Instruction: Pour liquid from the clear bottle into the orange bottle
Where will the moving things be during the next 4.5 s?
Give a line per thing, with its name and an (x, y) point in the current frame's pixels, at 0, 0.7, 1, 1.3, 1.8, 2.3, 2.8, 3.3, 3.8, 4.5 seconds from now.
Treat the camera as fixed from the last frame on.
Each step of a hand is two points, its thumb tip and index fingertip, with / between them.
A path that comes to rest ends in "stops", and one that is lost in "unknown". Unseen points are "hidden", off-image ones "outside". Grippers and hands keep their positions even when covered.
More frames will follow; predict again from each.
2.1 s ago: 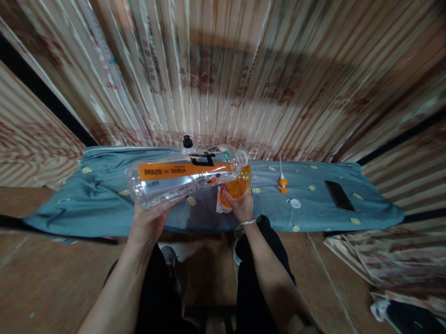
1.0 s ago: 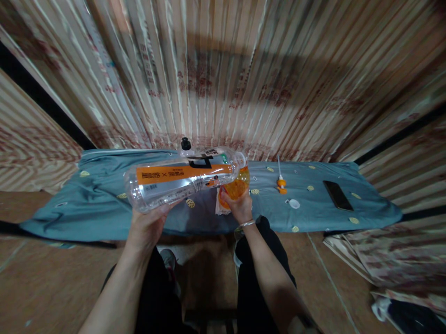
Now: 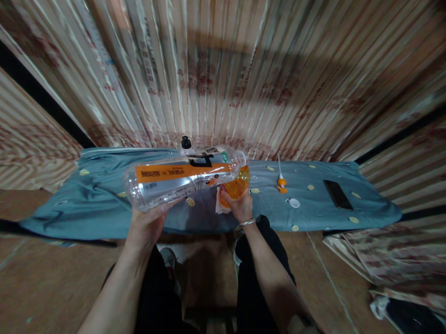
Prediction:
left hand: (174, 199)/(158, 166) (173, 199)/(158, 168) (172, 199)/(155, 165) (173, 200)/(157, 167) (172, 199)/(157, 168) (174, 198)/(161, 169) (171, 198)/(164, 175) (170, 198)/(163, 172) (172, 199)/(165, 177) (172, 204)/(163, 185)

